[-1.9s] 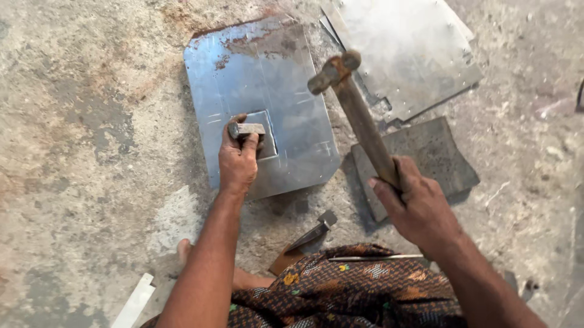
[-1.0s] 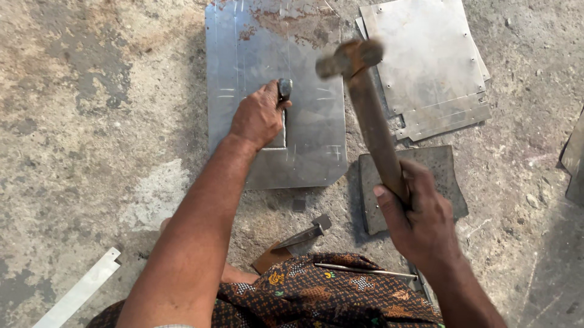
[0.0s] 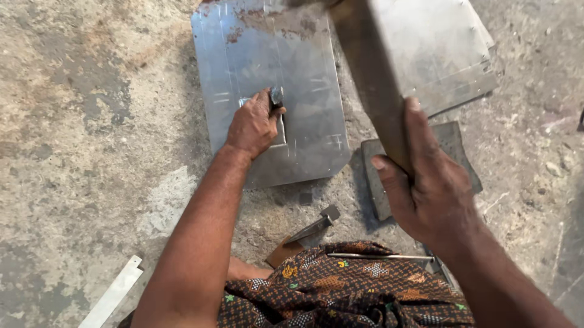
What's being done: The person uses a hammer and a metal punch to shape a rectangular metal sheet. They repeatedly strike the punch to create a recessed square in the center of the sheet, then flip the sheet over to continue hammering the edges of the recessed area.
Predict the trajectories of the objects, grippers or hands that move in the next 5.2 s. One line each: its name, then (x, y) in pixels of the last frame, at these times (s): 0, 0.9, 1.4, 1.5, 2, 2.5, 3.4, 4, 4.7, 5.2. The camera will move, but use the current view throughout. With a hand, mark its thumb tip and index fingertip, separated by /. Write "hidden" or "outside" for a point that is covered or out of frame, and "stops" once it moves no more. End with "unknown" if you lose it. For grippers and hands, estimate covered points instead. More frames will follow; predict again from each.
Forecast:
ball-peen hammer with wooden handle: (381, 91) (332, 132) (349, 126) (369, 114) (392, 100) (387, 103) (356, 140) (361, 164) (358, 152) (390, 136)
dark steel punch: (276, 99) (277, 106) (277, 111) (277, 108) (278, 106) (279, 108) (287, 115) (245, 132) (222, 170) (206, 195)
rust-stained metal sheet with clipped corners: (270, 91) (270, 91) (270, 91) (270, 91) (270, 91) (270, 91) (270, 91) (270, 91) (255, 78) outside
left hand: (281, 107)/(272, 96) (282, 116)/(274, 99) (283, 118)/(271, 98) (283, 117)/(273, 101) (288, 114)/(278, 96) (286, 118)/(277, 103) (292, 124)/(284, 105) (253, 144)/(245, 130) (241, 157)/(252, 140) (236, 73)/(239, 75)
right hand: (378, 167)/(407, 112) (356, 172)/(350, 130) (375, 180)/(379, 127) (385, 185)/(410, 129) (401, 187)/(441, 133) (398, 185)/(429, 131) (367, 191)/(369, 156) (357, 207)/(379, 159) (345, 188)/(365, 151) (368, 184)/(394, 142)

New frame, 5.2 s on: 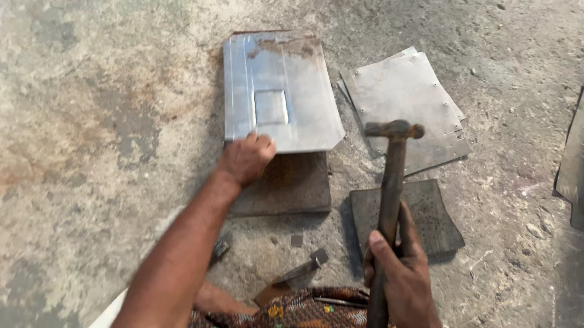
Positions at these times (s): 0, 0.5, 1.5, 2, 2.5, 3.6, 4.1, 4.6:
ball-peen hammer with wooden handle: (391, 196) (347, 192) (298, 119) (345, 54) (369, 241) hidden hidden hidden
rust-stained metal sheet with clipped corners: (280, 92) (275, 78) (273, 75) (275, 72) (270, 69) (392, 241) (411, 298) (407, 320)
small curved square metal cutout: hidden hidden hidden (251, 92) (250, 84) (367, 291) hidden hidden
left hand: (261, 144)/(263, 146) (303, 170)/(282, 138) (301, 180)/(278, 140) (303, 177)/(281, 138) (252, 116)/(217, 98) (245, 242)/(244, 214) (284, 259)/(282, 223) (241, 282)/(245, 250)
right hand: (374, 237)/(395, 203) (342, 234)/(361, 201) (310, 161)/(318, 129) (326, 125)/(360, 87) (376, 272)/(384, 253) (361, 271)/(373, 239) (456, 326)/(456, 295) outside/(496, 304)

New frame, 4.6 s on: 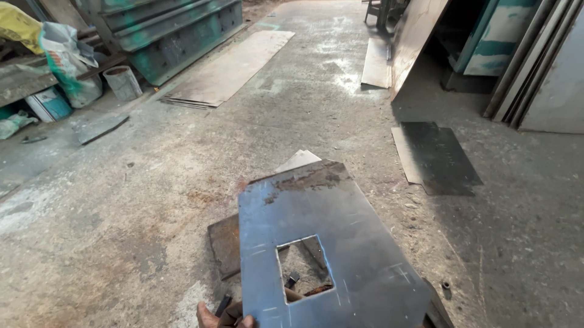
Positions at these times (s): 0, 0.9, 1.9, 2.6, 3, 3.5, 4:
ball-peen hammer with wooden handle: hidden (290, 297) (304, 230) (268, 227) (271, 231) (272, 232) (277, 231)
rust-stained metal sheet with clipped corners: (324, 248) (245, 233) (245, 240) (251, 235) stops
left hand: (241, 274)/(242, 268) (260, 265)/(265, 252) (268, 246)/(243, 234) (269, 247)/(247, 235) stops
right hand: (420, 256)/(417, 255) (315, 311)/(319, 299) (310, 248)/(314, 226) (283, 243)/(275, 223) (288, 246)/(278, 227) (291, 245)/(280, 226) (294, 248)/(283, 228)

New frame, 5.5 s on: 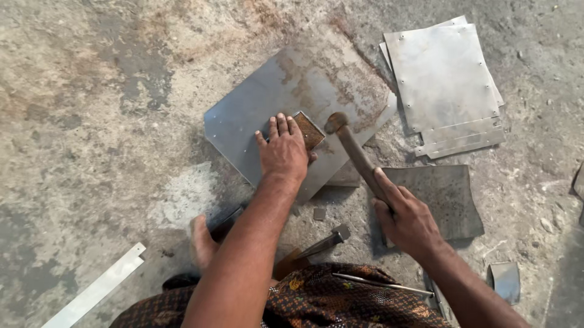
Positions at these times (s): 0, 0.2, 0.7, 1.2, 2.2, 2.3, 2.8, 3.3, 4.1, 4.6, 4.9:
ball-peen hammer with wooden handle: (361, 162) (355, 172) (353, 174) (351, 170) (302, 160) (308, 157) (318, 164) (319, 172) (323, 174) (328, 175) (329, 179)
rust-stained metal sheet with clipped corners: (301, 115) (298, 122) (304, 118) (311, 113) (311, 123) stops
left hand: (314, 160)/(287, 119) (297, 150)/(286, 114) (260, 161)/(219, 144) (292, 184)/(280, 168) (283, 195)/(285, 167) (289, 205)/(282, 169) (292, 201)/(287, 168) (288, 200)/(288, 177) (286, 201)/(287, 182) (289, 200)/(288, 176) (290, 206)/(284, 175)
right hand: (374, 205)/(376, 170) (372, 212)/(373, 175) (366, 214)/(370, 178) (358, 207)/(364, 171) (324, 197)/(323, 160) (325, 196)/(325, 160) (334, 205)/(332, 168) (337, 212)/(335, 175) (347, 210)/(345, 176) (348, 214)/(345, 179) (347, 217)/(344, 182)

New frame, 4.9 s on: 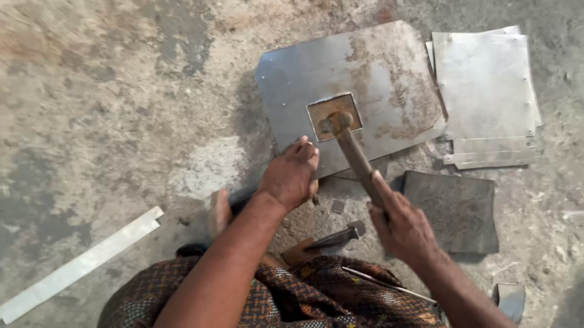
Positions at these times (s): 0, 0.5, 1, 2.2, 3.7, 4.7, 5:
ball-peen hammer with wooden handle: (360, 164) (369, 162) (394, 158) (383, 145) (384, 153) (377, 162) (375, 162)
rust-stained metal sheet with clipped corners: (351, 98) (349, 96) (357, 112) (362, 99) stops
left hand: (313, 185)/(312, 152) (304, 179)/(302, 169) (320, 144)/(305, 93) (319, 147)/(328, 102) (322, 147)/(327, 99) (321, 142)/(329, 95) (320, 143)/(328, 96)
right hand: (372, 206)/(377, 170) (381, 205)/(391, 167) (397, 204)/(415, 167) (385, 180)/(400, 180) (387, 190)/(398, 189) (384, 199)/(397, 198) (390, 198)/(399, 196)

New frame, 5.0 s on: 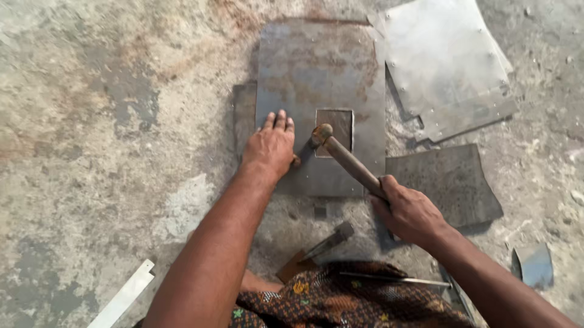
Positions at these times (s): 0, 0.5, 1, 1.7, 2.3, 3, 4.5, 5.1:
ball-peen hammer with wooden handle: (353, 166) (357, 169) (356, 176) (500, 211) (345, 139) (444, 213) (400, 196) (372, 186)
rust-stained metal sheet with clipped corners: (321, 108) (322, 107) (321, 107) (314, 110) (316, 107) (304, 107) (301, 127) (310, 144)
left hand: (294, 162)/(290, 116) (295, 161)/(290, 116) (298, 164)/(289, 117) (387, 190)/(361, 144) (302, 159)/(298, 117) (384, 170)/(350, 119) (269, 151)/(222, 104) (261, 145)/(242, 88)
right hand: (377, 198)/(388, 193) (376, 205)/(390, 198) (373, 211)/(387, 204) (479, 266)/(467, 245) (360, 176)/(361, 137) (428, 258)/(457, 224) (398, 244)/(420, 200) (383, 236)/(393, 195)

